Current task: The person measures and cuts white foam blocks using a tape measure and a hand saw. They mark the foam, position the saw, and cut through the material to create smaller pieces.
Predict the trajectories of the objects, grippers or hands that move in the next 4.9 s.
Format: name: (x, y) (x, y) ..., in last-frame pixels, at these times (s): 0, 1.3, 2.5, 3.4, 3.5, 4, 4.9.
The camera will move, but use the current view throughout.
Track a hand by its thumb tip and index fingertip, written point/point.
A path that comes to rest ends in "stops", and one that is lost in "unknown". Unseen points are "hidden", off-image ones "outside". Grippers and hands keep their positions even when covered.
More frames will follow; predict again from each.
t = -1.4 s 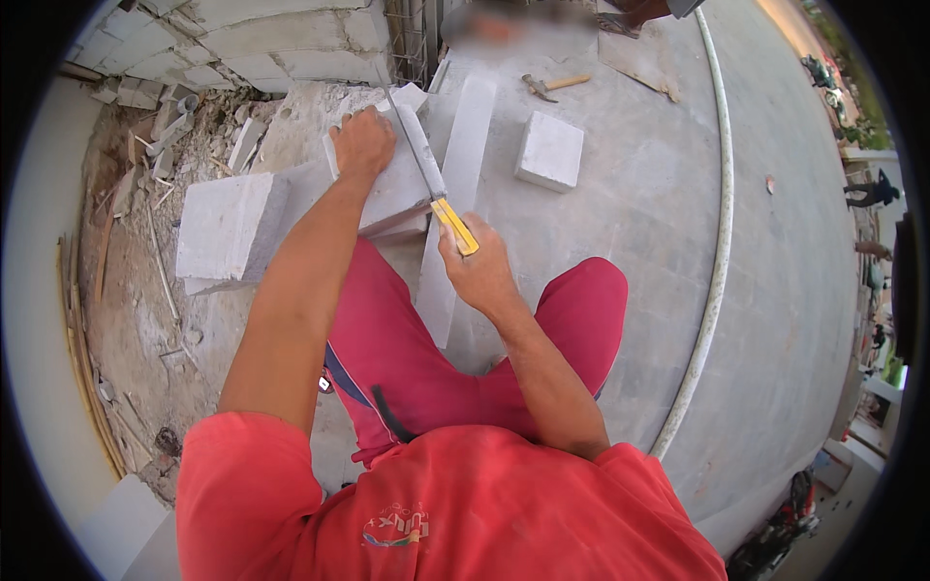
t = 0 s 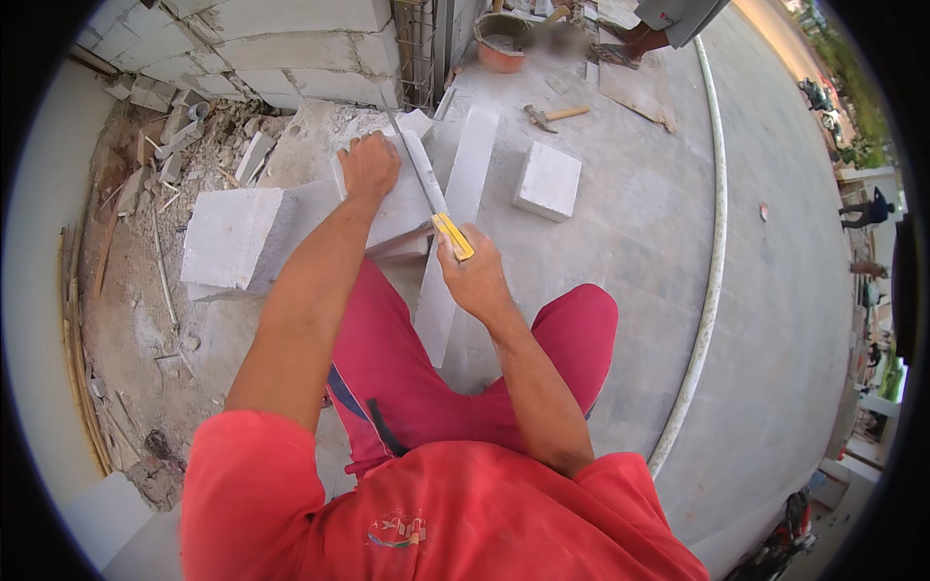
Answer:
hand saw with yellow handle: (429, 199) (437, 223) (461, 299) (463, 303) (463, 299) (446, 261) (456, 281)
right hand: (449, 254)/(461, 260) (460, 282)/(472, 289) (477, 348)/(484, 353) (479, 347)/(488, 349) (483, 352)/(492, 353) (465, 310)/(475, 311) (479, 338)/(483, 342)

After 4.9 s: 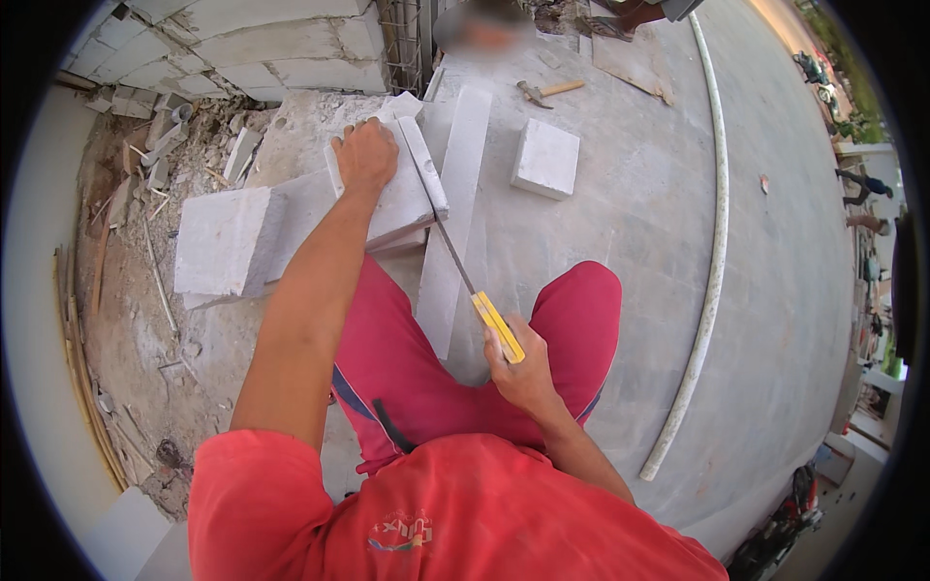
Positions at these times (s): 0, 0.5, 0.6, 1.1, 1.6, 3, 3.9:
hand saw with yellow handle: (464, 273) (452, 240) (433, 191) (436, 198) (435, 218) (455, 244) (458, 206)
thin white foam block slice: (426, 166) (426, 166) (426, 166) (426, 166) (441, 169) (477, 169) (477, 169)
left hand: (383, 133)/(375, 134) (397, 136)/(389, 137) (389, 129)/(381, 132) (390, 133)/(382, 134) (381, 129)/(372, 132) (374, 121)/(360, 129) (374, 116)/(369, 120)
right hand: (490, 332)/(494, 335) (475, 297)/(482, 302) (447, 234)/(460, 242) (452, 248)/(463, 253) (452, 262)/(465, 268) (468, 310)/(469, 301) (475, 264)/(480, 267)

